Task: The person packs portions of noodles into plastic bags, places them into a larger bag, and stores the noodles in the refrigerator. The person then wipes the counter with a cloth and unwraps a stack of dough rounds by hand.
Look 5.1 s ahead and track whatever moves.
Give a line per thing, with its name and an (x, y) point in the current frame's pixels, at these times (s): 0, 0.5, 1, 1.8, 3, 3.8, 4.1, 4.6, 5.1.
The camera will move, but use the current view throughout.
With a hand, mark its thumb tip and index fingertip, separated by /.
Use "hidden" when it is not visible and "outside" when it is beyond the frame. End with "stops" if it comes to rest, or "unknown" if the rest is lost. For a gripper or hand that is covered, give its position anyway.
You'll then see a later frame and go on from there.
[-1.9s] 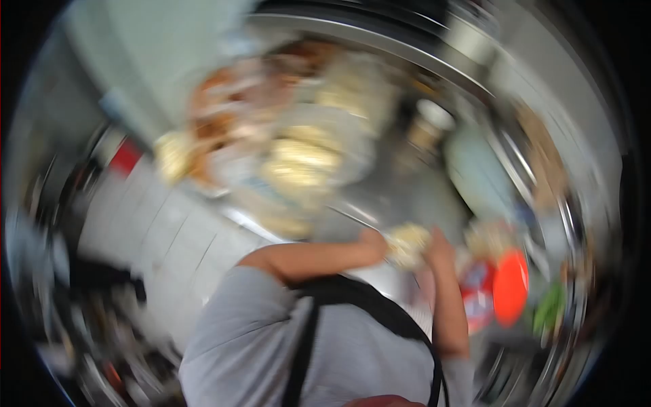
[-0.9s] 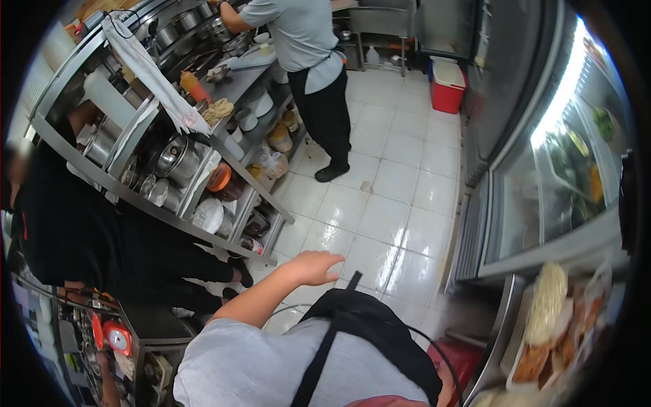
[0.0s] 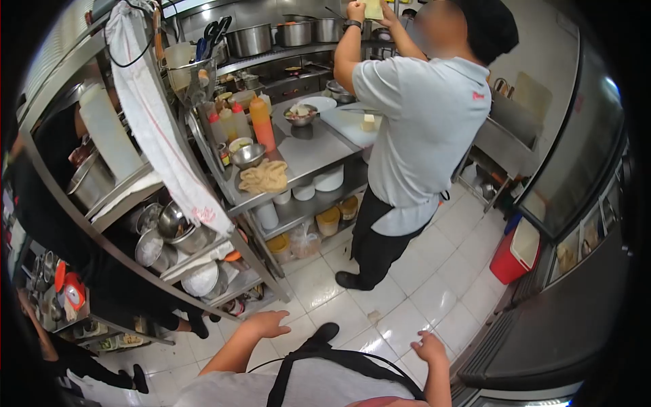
left hand: (288, 329)/(287, 313) (334, 262)/(339, 250) (352, 361)/(369, 351) unknown
right hand: (412, 345)/(421, 334) (391, 342)/(401, 338) outside unknown

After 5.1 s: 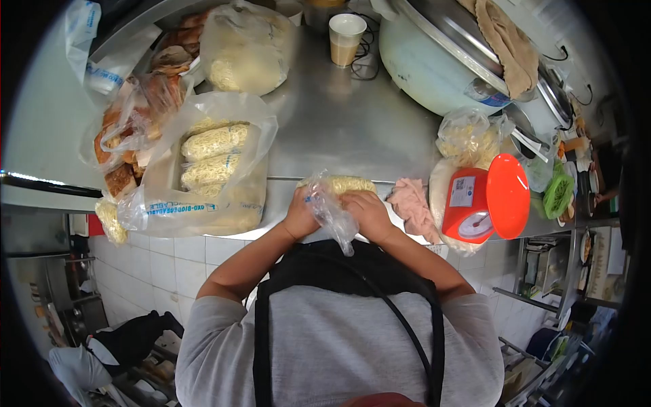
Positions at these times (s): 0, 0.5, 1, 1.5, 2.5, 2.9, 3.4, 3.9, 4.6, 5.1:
small clear bag of noodles: (339, 191) (339, 187) (331, 199) (330, 169) (343, 173) (243, 123) hidden hidden hidden hidden
small clear bag of noodles: (466, 138) (466, 138) (466, 138) (466, 138) (466, 138) (466, 138) (466, 138) (466, 138) (449, 137) (335, 181)
left hand: (330, 208)/(330, 195) (333, 185)/(327, 181) (343, 205)/(329, 187) (324, 182)/(325, 173) (334, 182)/(332, 161) (263, 180)/(211, 120) (145, 239)/(142, 238) (138, 196)/(133, 198) (145, 257)/(126, 235) (365, 201)/(369, 183)
right hand: (349, 213)/(347, 206) (344, 177)/(349, 182) (346, 192)/(341, 183) (351, 186)/(348, 181) (355, 162)/(346, 155) (258, 150)/(272, 81) (175, 215)/(172, 192) (185, 214)/(186, 196) (456, 119)/(470, 112) (397, 144)/(397, 139)

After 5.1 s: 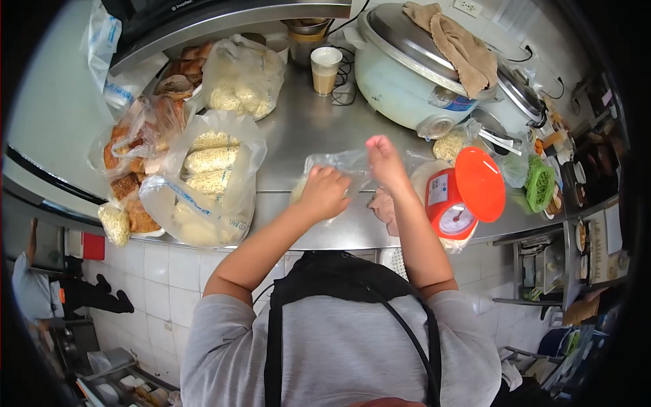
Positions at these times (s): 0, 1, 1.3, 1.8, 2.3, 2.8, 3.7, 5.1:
small clear bag of noodles: (317, 183) (317, 194) (311, 194) (325, 189) (343, 167) (335, 179) (330, 179) (345, 182)
left hand: (345, 199)/(347, 183) (300, 211)/(302, 204) (296, 225)/(299, 223) (278, 186)/(284, 170) (296, 158)/(286, 157) (315, 171)/(302, 144) (320, 183)/(312, 175) (293, 166)/(286, 137)
right hand: (369, 147)/(369, 144) (344, 169)/(340, 152) (329, 173)/(323, 148) (361, 144)/(360, 141) (373, 126)/(368, 123) (354, 159)/(359, 144) (335, 158)/(330, 158) (363, 194)/(389, 138)

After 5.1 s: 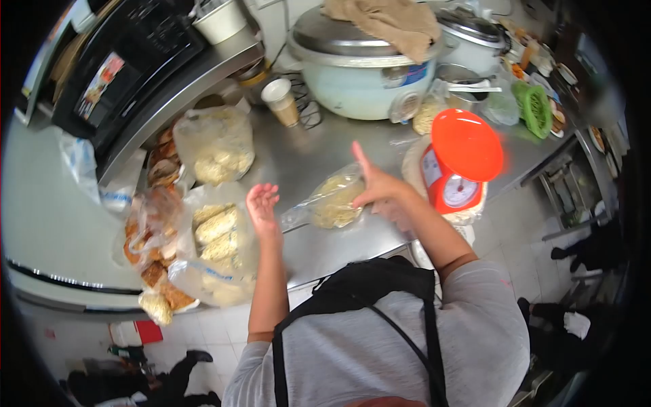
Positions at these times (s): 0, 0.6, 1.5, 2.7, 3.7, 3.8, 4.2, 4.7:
small clear bag of noodles: (336, 201) (338, 209) (333, 208) (323, 204) (324, 195) (298, 180) (188, 215) hidden
large plastic bag with blue print: (216, 244) (216, 244) (216, 244) (216, 244) (216, 244) (216, 244) (216, 244) (202, 243)
left hand: (271, 214)/(260, 188) (321, 200)/(323, 199) (328, 206)/(324, 206) (312, 207)/(310, 213) (322, 212)/(311, 199) (303, 198)/(290, 190) (179, 282)/(143, 260) (139, 268)/(139, 268)
right hand: (354, 207)/(356, 143) (335, 201)/(339, 193) (331, 199)/(337, 196) (332, 194)/(339, 198) (325, 169)/(316, 172) (304, 163)/(295, 154) (200, 240)/(179, 189) (204, 262)/(189, 255)

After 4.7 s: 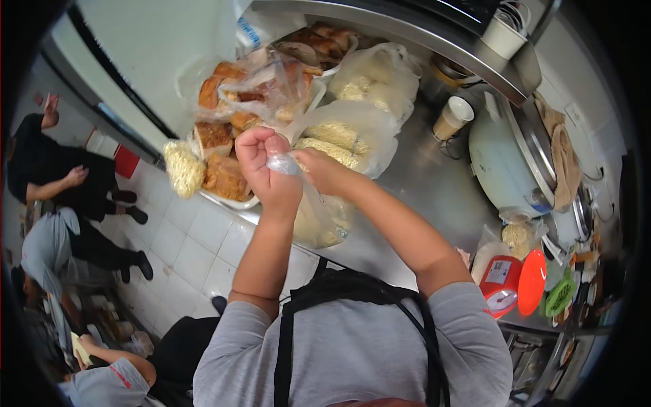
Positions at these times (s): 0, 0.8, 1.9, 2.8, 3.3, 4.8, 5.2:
small clear bag of noodles: (518, 237) (521, 235) (547, 216) (386, 225) (391, 219) (397, 227) (417, 208)
large plastic bag with blue print: (331, 168) (349, 178) stops
left hand: (272, 136)/(268, 135) (337, 122)/(330, 109) (422, 190)/(428, 179) (390, 202)/(392, 197) (397, 231)/(397, 205) (406, 208)/(402, 197) (470, 167)/(461, 165)
right hand: (301, 182)/(290, 159) (547, 219)/(549, 203) (612, 183)/(606, 183) (405, 233)/(399, 227) (408, 254)/(400, 245) (445, 238)/(452, 233) (523, 232)/(532, 232)

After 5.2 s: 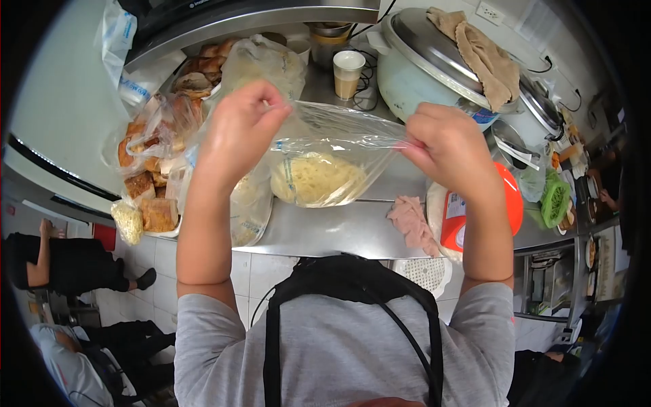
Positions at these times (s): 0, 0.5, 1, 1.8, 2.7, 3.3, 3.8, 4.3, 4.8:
small clear bag of noodles: (318, 174) (336, 209) (330, 203) (346, 196) (337, 183) (339, 191) (346, 192) (340, 154) (256, 89)
large plastic bag with blue print: (242, 183) (242, 183) (242, 183) (242, 183) (242, 183) (242, 183) (242, 183) (242, 183) (218, 189)
left hand: (282, 113)/(274, 116) (301, 220)/(300, 212) (309, 198)/(302, 176) (338, 191)/(331, 193) (332, 193)/(324, 180) (314, 184)/(310, 192) (329, 199)/(332, 180) (337, 175)/(329, 164) (200, 161)/(201, 131)
right hand: (409, 147)/(421, 140) (371, 191)/(371, 165) (338, 185)/(335, 190) (349, 179)/(353, 188) (353, 183)/(353, 179) (363, 178)/(366, 189) (364, 183)/(366, 186) (373, 149)/(346, 142) (239, 126)/(263, 71)

